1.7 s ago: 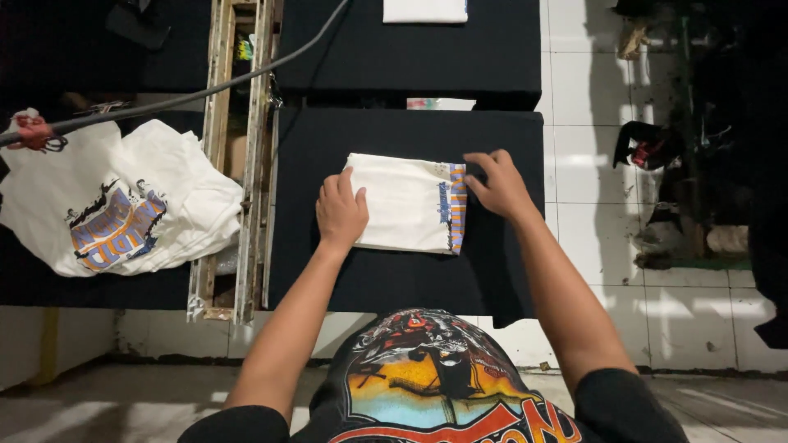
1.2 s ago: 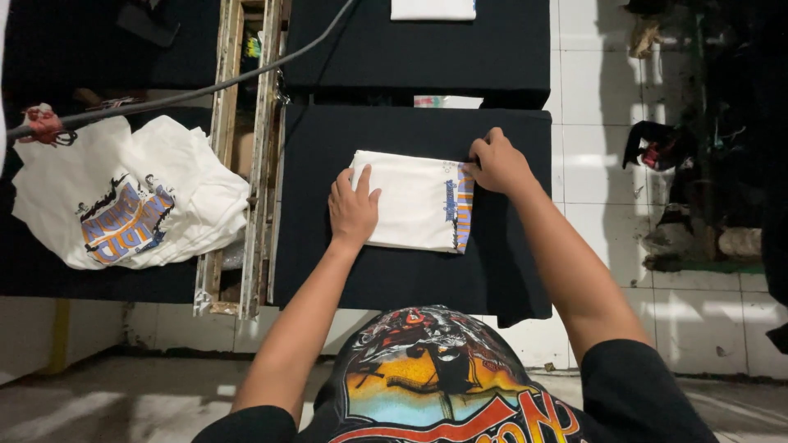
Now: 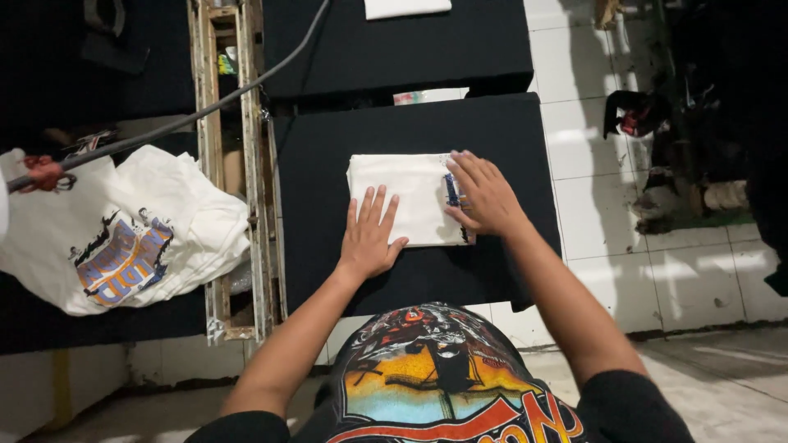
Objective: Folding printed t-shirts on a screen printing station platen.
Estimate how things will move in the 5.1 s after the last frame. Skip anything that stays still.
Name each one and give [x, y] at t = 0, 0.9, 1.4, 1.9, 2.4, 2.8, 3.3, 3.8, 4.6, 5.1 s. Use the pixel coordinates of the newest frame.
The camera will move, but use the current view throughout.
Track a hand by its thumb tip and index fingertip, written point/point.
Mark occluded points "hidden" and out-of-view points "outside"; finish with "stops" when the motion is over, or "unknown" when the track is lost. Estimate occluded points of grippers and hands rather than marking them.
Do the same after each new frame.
left hand: [409, 239]/[397, 197] [403, 248]/[388, 197] [380, 203]/[369, 191] [349, 248]/[346, 249] [349, 246]/[349, 247] [349, 246]/[347, 248] [406, 206]/[382, 167] [437, 224]/[415, 182] [451, 234]/[425, 196] [436, 216]/[434, 195]
right hand: [443, 208]/[447, 163] [472, 260]/[457, 243] [455, 239]/[452, 231] [390, 169]/[381, 151] [365, 162]/[370, 158] [371, 158]/[373, 152] [438, 205]/[430, 166] [449, 230]/[446, 183] [484, 231]/[471, 212] [439, 180]/[434, 149]

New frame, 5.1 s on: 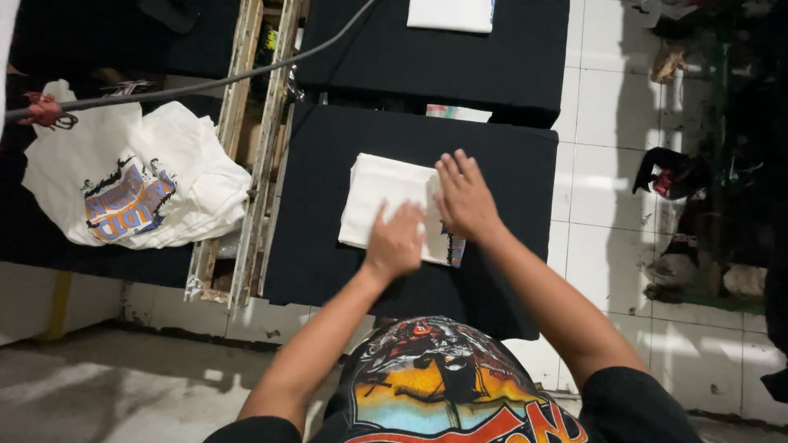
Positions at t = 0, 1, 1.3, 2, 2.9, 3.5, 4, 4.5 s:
left hand: [424, 229]/[426, 209] [385, 223]/[371, 179] [396, 198]/[394, 163] [390, 275]/[385, 226] [332, 218]/[338, 207] [365, 187]/[375, 165] [364, 186]/[375, 166] [355, 190]/[377, 174]
right hand: [435, 195]/[437, 164] [396, 219]/[423, 182] [382, 225]/[412, 192] [380, 203]/[369, 174] [355, 241]/[361, 223] [344, 241]/[342, 247] [340, 233]/[340, 231] [368, 216]/[366, 210]

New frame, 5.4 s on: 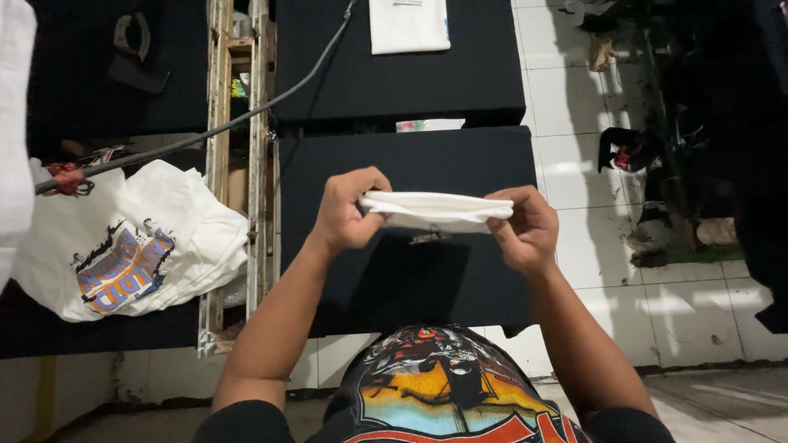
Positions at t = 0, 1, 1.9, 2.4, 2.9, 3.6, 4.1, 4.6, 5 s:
left hand: [394, 211]/[389, 204] [414, 204]/[397, 171] [436, 273]/[415, 234] [422, 258]/[408, 219] [353, 226]/[352, 210] [161, 99]/[130, 85] unknown
right hand: [490, 212]/[494, 208] [460, 187]/[466, 159] [443, 273]/[448, 227] [433, 259]/[451, 219] [413, 234]/[449, 197] [407, 221]/[432, 189] [436, 199]/[448, 186] [437, 198]/[457, 177] [417, 207]/[432, 179]

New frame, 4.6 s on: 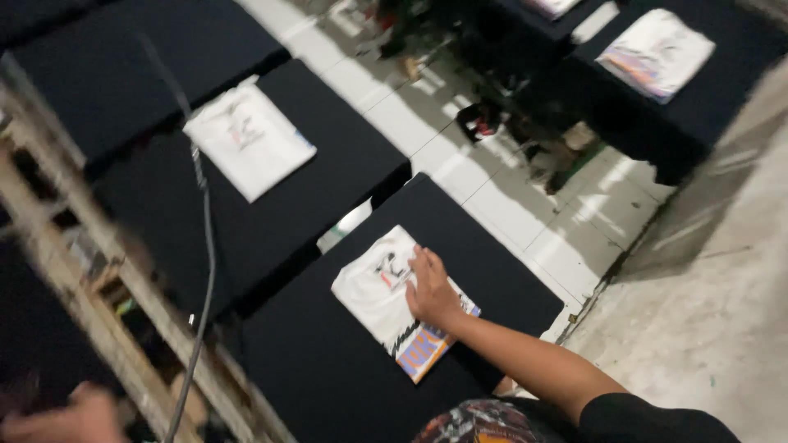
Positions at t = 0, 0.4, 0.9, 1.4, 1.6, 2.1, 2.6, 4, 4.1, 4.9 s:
right hand: [409, 282]/[413, 254] [403, 304]/[397, 272] [426, 328]/[405, 295] [452, 342]/[426, 299] [463, 335]/[438, 293] [467, 320]/[445, 308] [450, 318]/[434, 309] [473, 311]/[454, 305] [476, 316]/[456, 308] [404, 292]/[382, 259]

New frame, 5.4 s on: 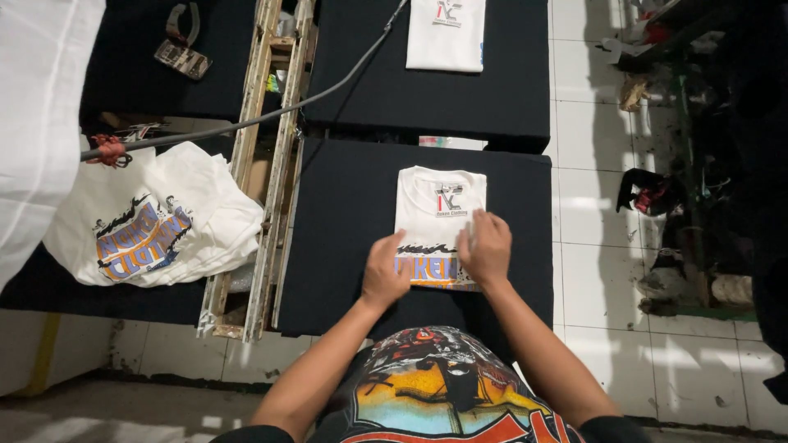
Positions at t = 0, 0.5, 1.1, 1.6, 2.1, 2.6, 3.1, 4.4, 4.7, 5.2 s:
folded white printed t-shirt: [441, 229] [439, 227] [438, 229] [457, 239] [679, 273] outside outside outside stops
left hand: [408, 259]/[405, 232] [409, 241]/[390, 215] [417, 240]/[402, 205] [438, 259]/[443, 215] [649, 287]/[675, 243] [777, 269]/outside outside outside outside outside
right hand: [460, 232]/[475, 210] [466, 238]/[477, 236] [458, 248]/[465, 201] [480, 261]/[477, 219] [694, 308]/[723, 269] outside outside outside outside outside

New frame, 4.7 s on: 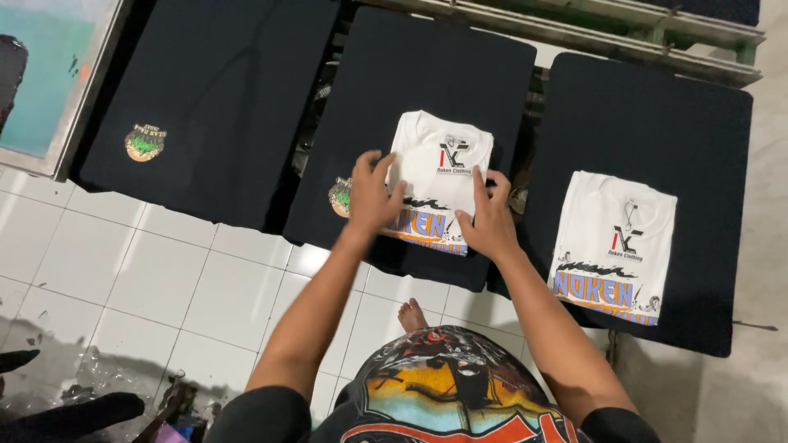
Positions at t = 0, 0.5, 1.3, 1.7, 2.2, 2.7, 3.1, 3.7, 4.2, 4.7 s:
left hand: [405, 190]/[397, 156] [440, 241]/[410, 202] [447, 263]/[433, 219] [440, 262]/[422, 218] [428, 212]/[416, 168] [439, 192]/[432, 171] [429, 218]/[420, 189] [434, 222]/[414, 180] [435, 168]/[421, 134] [411, 254]/[378, 219]
right hand: [458, 211]/[475, 167] [407, 181]/[400, 151] [406, 177]/[402, 147] [412, 194]/[416, 154] [450, 209]/[470, 166] [447, 192]/[453, 162] [465, 206]/[466, 184] [436, 268]/[444, 231] [449, 178]/[467, 145] [449, 244]/[473, 207]

